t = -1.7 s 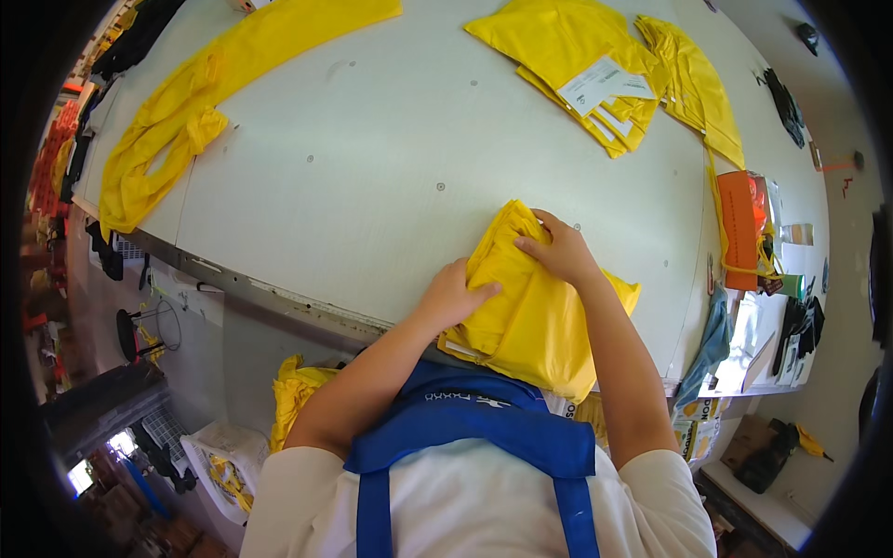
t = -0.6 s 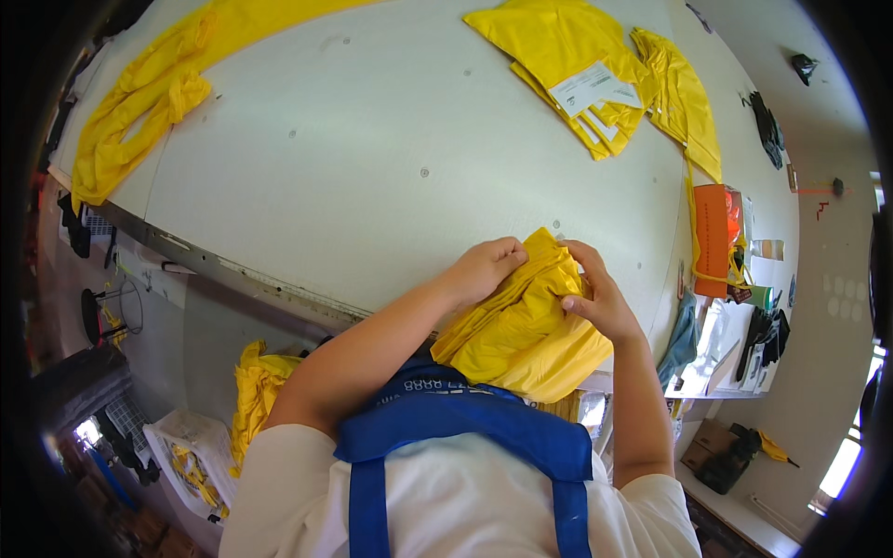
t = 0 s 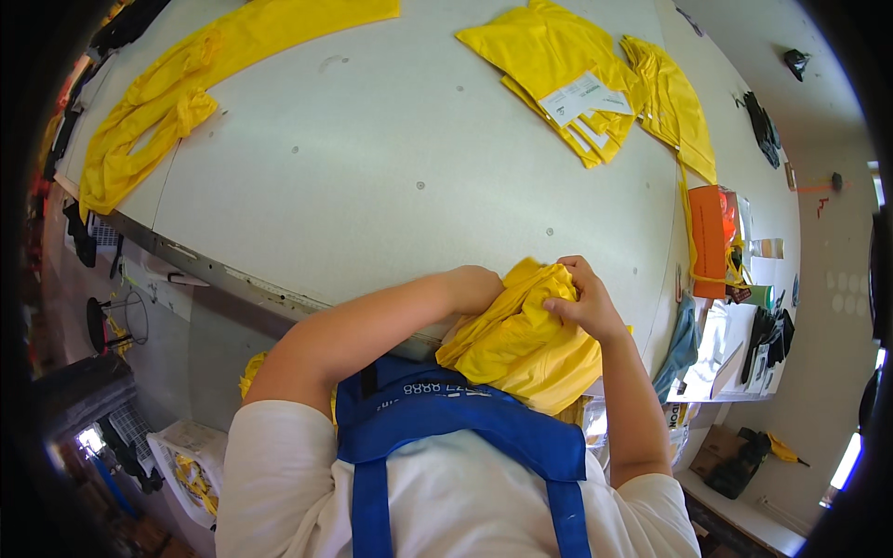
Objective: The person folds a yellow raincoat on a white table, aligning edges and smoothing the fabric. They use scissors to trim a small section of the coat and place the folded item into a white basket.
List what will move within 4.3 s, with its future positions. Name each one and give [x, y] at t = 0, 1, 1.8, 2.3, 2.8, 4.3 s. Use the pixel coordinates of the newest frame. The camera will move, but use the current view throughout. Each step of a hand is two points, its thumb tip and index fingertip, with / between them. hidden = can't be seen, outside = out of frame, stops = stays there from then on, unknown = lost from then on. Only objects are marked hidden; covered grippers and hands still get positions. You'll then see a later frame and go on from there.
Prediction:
folded yellow raincoat in pouch: [527, 339] [525, 336] [520, 330] [525, 324] [527, 329] [537, 312]
left hand: [498, 304]/[496, 301] [502, 272]/[503, 266] [443, 318]/[439, 307] [454, 327]/[449, 315] [461, 329]/[458, 316] [476, 289]/[471, 276]
right hand: [544, 304]/[551, 275] [524, 295]/[534, 272] [513, 274]/[522, 254] [504, 260]/[502, 235] [508, 261]/[516, 238] [492, 304]/[516, 259]

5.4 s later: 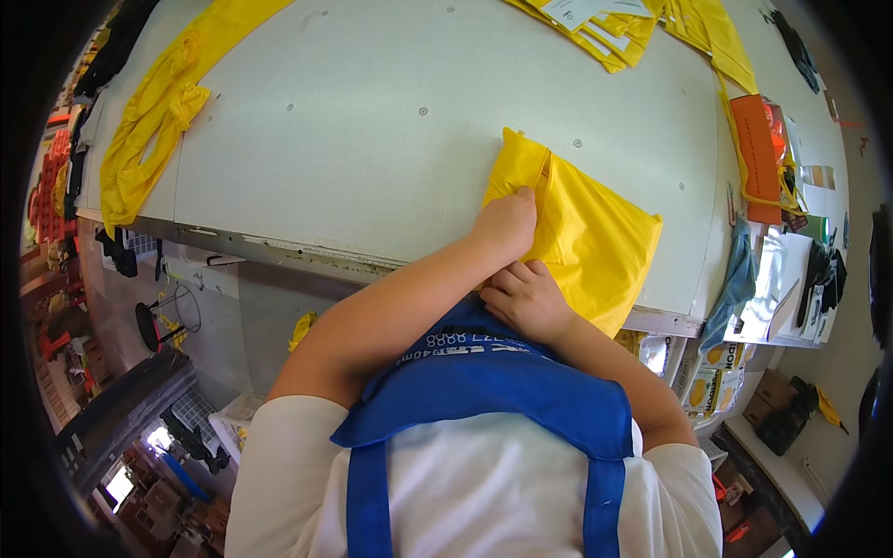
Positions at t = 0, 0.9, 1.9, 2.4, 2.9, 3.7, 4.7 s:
folded yellow raincoat in pouch: [575, 234] [565, 220] [663, 437] [638, 348] hidden hidden hidden
long yellow raincoat: [170, 77] [170, 77] [170, 77] [170, 77] [170, 77] [135, 132] [334, 65]
left hand: [525, 213]/[520, 207] [503, 279]/[489, 275] [610, 446]/[647, 423] [573, 350]/[589, 330] [399, 200]/[396, 161] [325, 209]/[353, 183] [345, 288]/[364, 270]
right hand: [492, 306]/[491, 296] [536, 196]/[543, 189] [651, 482]/[664, 470] [628, 394]/[630, 404] [552, 361]/[544, 354] [269, 124]/[253, 80] outside

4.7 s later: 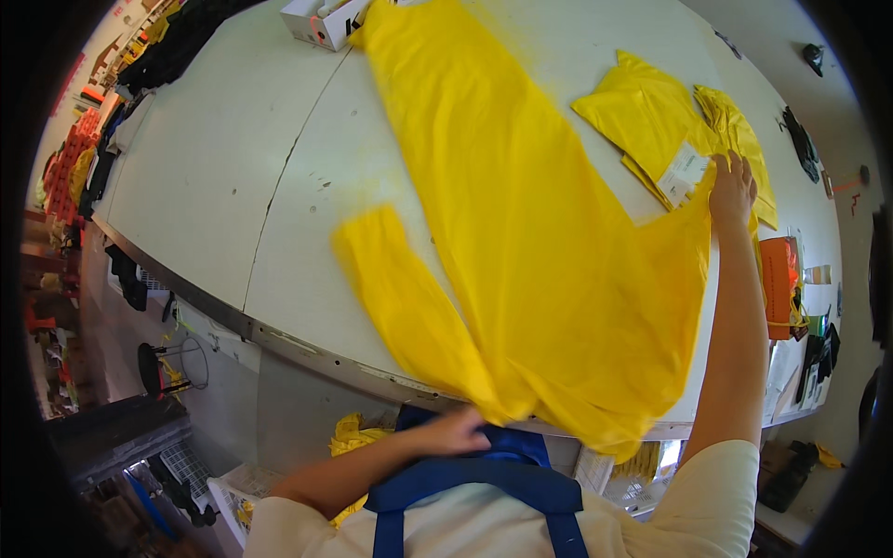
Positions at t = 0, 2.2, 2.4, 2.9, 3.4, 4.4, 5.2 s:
long yellow raincoat: [537, 237] [586, 276] [614, 291] [657, 323] [608, 286] [539, 302] [504, 316]
left hand: [478, 427]/[492, 410] [562, 427]/[573, 399] [604, 437]/[617, 418] [562, 505]/[553, 484] [446, 365]/[444, 324] [430, 358]/[438, 328] [493, 396]/[484, 375]
right hand: [720, 182]/[714, 165] [680, 408]/[693, 385] [711, 359]/[707, 330] [717, 335]/[712, 331] [667, 361]/[688, 340] [631, 415]/[622, 404] [641, 361]/[663, 335]

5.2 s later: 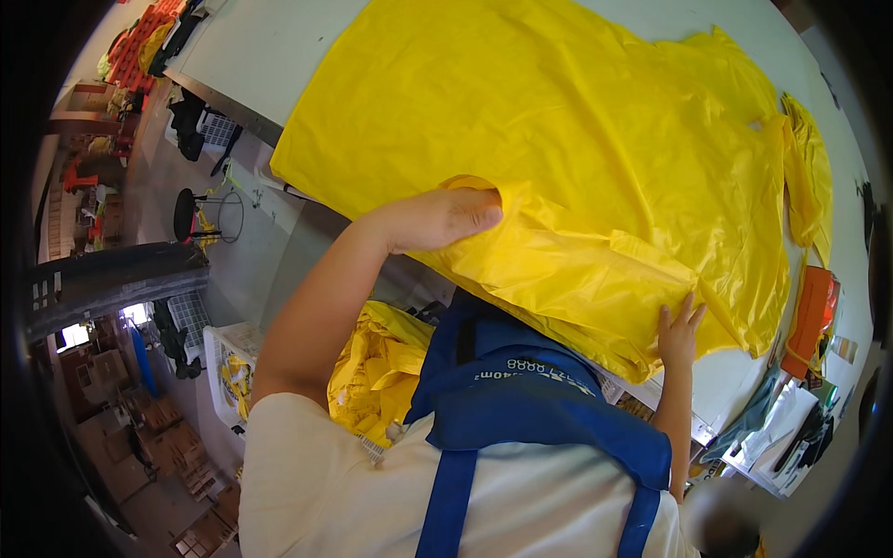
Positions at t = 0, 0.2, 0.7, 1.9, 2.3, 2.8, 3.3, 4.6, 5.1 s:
long yellow raincoat: [544, 167] [554, 166] [559, 174] [553, 170] [564, 186] [580, 171] [569, 187] [647, 220] [617, 214]
left hand: [508, 214]/[507, 215] [569, 265]/[587, 243] [506, 286]/[511, 271] [345, 189]/[338, 192] [305, 207]/[295, 195] [510, 147]/[511, 116] [532, 235]/[546, 203] [611, 130]/[628, 115] [702, 205]/[694, 194]
right hand: [665, 311]/[694, 293] [618, 299]/[637, 263] [596, 306]/[617, 274] [616, 388]/[639, 355] [636, 395]/[641, 372] [714, 256]/[721, 249] [691, 300]/[701, 291] [734, 321]/[749, 303] [735, 310]/[737, 305]

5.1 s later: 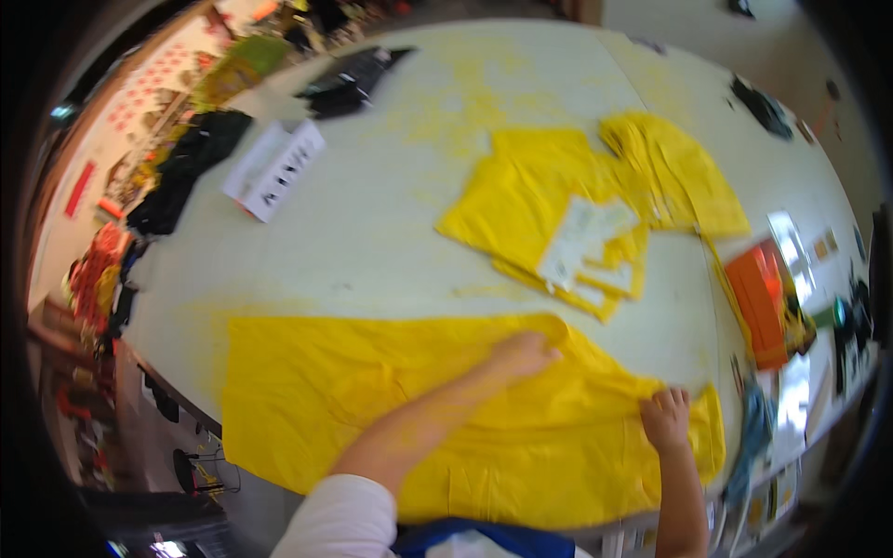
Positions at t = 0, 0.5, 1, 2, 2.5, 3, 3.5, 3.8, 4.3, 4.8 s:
long yellow raincoat: [467, 418] [456, 409] [418, 421] [404, 464] [400, 473] [508, 481] [492, 480] [479, 482] [456, 488] [452, 488]
small thread scissors: [737, 374] [737, 374] [737, 374] [737, 374] [737, 374] [737, 374] [747, 348] [595, 505] [548, 536] [595, 504]
left hand: [552, 353]/[543, 343] [539, 333]/[536, 308] [383, 395]/[379, 374] [470, 525]/[465, 489] [455, 527]/[452, 510] [454, 525]/[459, 520] [511, 531]/[503, 516] [524, 523]/[511, 511] [519, 529]/[504, 517] [514, 529]/[507, 520]
right hand: [648, 408]/[646, 405] [610, 413]/[617, 385] [478, 414]/[489, 379] [531, 488]/[516, 468] [562, 497]/[548, 498] [721, 403]/[727, 392] [739, 362]/[741, 355] [602, 509]/[600, 481] [563, 537]/[555, 515] [578, 512]/[584, 482]

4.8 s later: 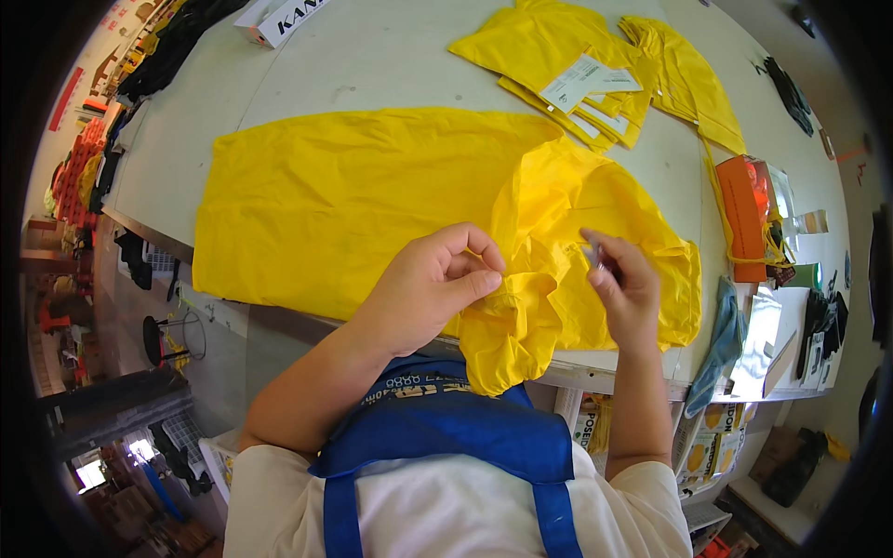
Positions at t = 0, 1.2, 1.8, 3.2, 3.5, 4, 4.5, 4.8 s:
long yellow raincoat: [435, 209] [428, 216] [438, 215] [403, 210] [399, 214] [368, 257] [462, 271] [469, 271]
small thread scissors: [596, 255] [717, 216] stops
left hand: [500, 281]/[493, 269] [466, 292]/[472, 271] [327, 167]/[332, 162] [348, 128]/[343, 127] [341, 136]/[344, 126] [283, 300]/[279, 300] [358, 282]/[352, 246] [355, 282]/[349, 246]
right hand: [570, 289]/[577, 248] [488, 216]/[519, 224] [583, 192]/[595, 168] [583, 143]/[588, 141] [589, 157]/[593, 142] [603, 340]/[603, 335] [664, 276]/[661, 247] [657, 264]/[658, 258]

